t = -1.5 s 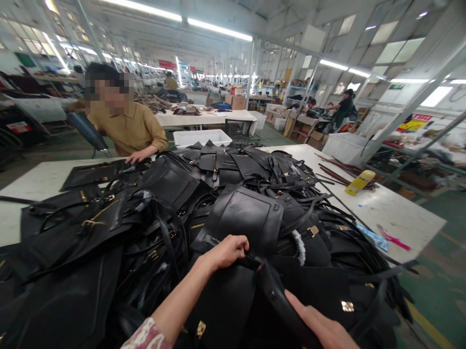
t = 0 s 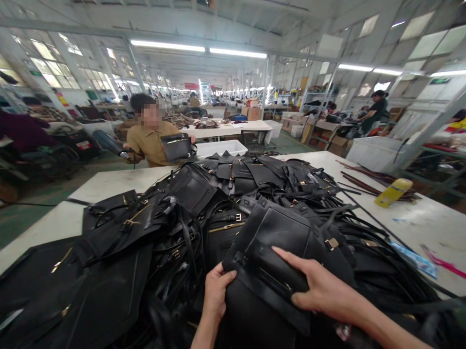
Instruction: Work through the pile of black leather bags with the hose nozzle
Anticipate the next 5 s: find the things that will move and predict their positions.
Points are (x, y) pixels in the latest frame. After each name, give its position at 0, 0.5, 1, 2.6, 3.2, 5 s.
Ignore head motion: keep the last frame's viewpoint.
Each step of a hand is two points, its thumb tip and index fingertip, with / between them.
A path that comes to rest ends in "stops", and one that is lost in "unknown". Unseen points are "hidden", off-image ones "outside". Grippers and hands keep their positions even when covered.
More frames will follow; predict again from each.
black hose nozzle: (275, 269) (297, 243) (334, 302) (335, 305) (332, 279) (305, 322)
black leather bag with flap and zipper: (262, 276) (251, 264) (254, 263) (271, 301) (295, 300) (278, 310)
left hand: (238, 273)/(237, 264) (225, 258)/(219, 253) (229, 262)/(224, 260) (242, 285)/(222, 273) (272, 277)/(265, 272) outside
right hand: (296, 298)/(270, 249) (317, 279)/(298, 232) (383, 347)/(328, 285) outside/(338, 295) (369, 325)/(328, 262) outside/(290, 294)

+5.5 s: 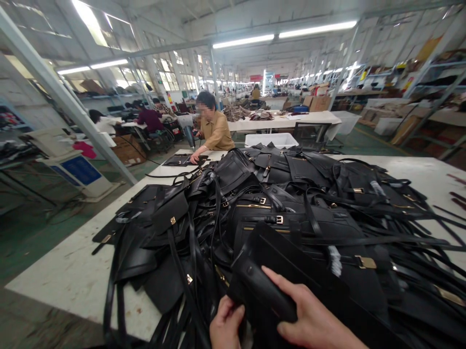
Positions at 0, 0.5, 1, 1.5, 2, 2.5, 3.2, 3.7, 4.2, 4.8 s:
black hose nozzle: (268, 291) (274, 296) (274, 262) (297, 227) (423, 306) (431, 323) (441, 278) (430, 325) outside (401, 280)
black leather bag with flap and zipper: (284, 276) (286, 276) (276, 276) (277, 268) (313, 289) (342, 265) (311, 252) (310, 247) (272, 118) (282, 214)
left hand: (244, 307)/(240, 298) (243, 300)/(236, 284) (239, 281)/(239, 276) (255, 250)/(255, 228) (324, 282)/(330, 272) (333, 229)/(325, 238) (290, 208)/(287, 207) (289, 208)/(287, 207) (319, 142)/(328, 130) (284, 242)/(297, 238)
right hand: (291, 332)/(262, 268) (299, 342)/(266, 274) (294, 302)/(275, 249) (307, 254)/(301, 214) outside/(432, 293) outside/(457, 326) outside/(452, 268) outside/(439, 311) outside outside/(407, 270)

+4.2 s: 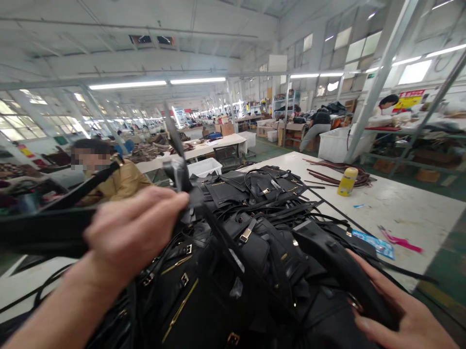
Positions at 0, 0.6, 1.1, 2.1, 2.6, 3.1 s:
black hose nozzle: (341, 269) (288, 283) (238, 284) outside outside (219, 326)
black leather bag with flap and zipper: (66, 231) (210, 269) (215, 278) (229, 281) (229, 280) (248, 281)
left hand: (168, 212)/(172, 199) (216, 302)/(225, 289) (234, 296)/(243, 297) outside outside outside
right hand: (356, 312)/(350, 256) (319, 334)/(287, 270) (262, 306)/(237, 264) outside outside/(213, 339) outside/(211, 309)

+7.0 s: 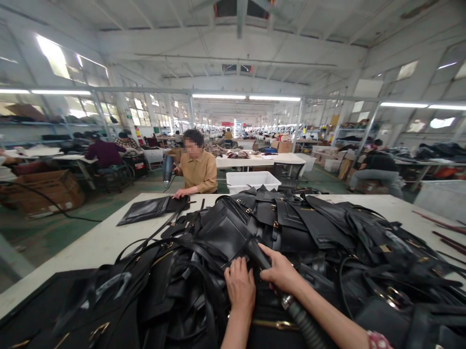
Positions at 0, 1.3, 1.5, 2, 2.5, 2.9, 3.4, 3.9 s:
black hose nozzle: (262, 262) (273, 267) (274, 271) (289, 275) (295, 276) (296, 275) (305, 270) (306, 283)
black leather bag with zipper and buckles: (266, 315) (252, 279) (252, 283) (263, 290) (270, 294) (273, 296) (278, 300) (277, 303)
left hand: (247, 271)/(245, 260) (258, 246)/(255, 251) (258, 249)/(256, 256) (265, 254)/(265, 260) (270, 261)/(275, 263) (270, 258)/(276, 259) (271, 262)/(273, 265) (271, 262)/(275, 264)
right hand: (261, 273)/(258, 247) (289, 308)/(280, 264) (286, 301)/(277, 258) (303, 311)/(288, 264) (315, 315)/(295, 263) (315, 315)/(295, 262) (323, 304)/(306, 255) (326, 317)/(304, 263)

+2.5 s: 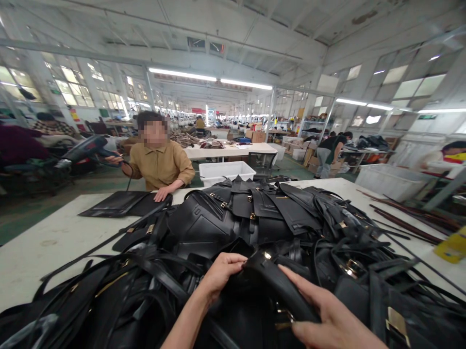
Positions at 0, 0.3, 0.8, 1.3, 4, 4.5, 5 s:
black hose nozzle: (278, 286) (280, 284) (289, 275) (291, 290) outside outside outside
black leather bag with zipper and buckles: (251, 310) (254, 314) (260, 314) (259, 319) outside outside outside
left hand: (250, 268)/(255, 268) (249, 265)/(256, 264) (250, 268)/(253, 270) (250, 269)/(254, 269) (394, 348)/(355, 326) outside outside
right hand: (305, 336)/(277, 267) (305, 334)/(277, 266) (312, 318)/(289, 256) (316, 333)/(287, 265) outside unknown

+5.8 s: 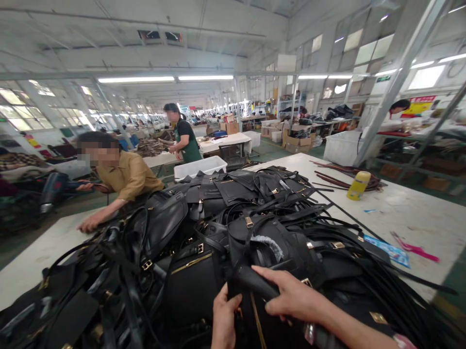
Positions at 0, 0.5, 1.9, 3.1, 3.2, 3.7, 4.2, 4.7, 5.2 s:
black hose nozzle: (255, 284) (253, 286) hidden outside outside outside (293, 268) (310, 344) (289, 310)
black leather bag with zipper and buckles: (269, 305) (271, 303) (240, 273) (243, 286) (243, 284) (240, 290) (224, 288) (229, 283) hidden
left hand: (244, 294)/(242, 279) (243, 291)/(237, 271) (273, 312)/(275, 315) (241, 346)/(235, 347) outside/(238, 348) outside (217, 344)/(214, 339) (267, 323)/(266, 335) unknown

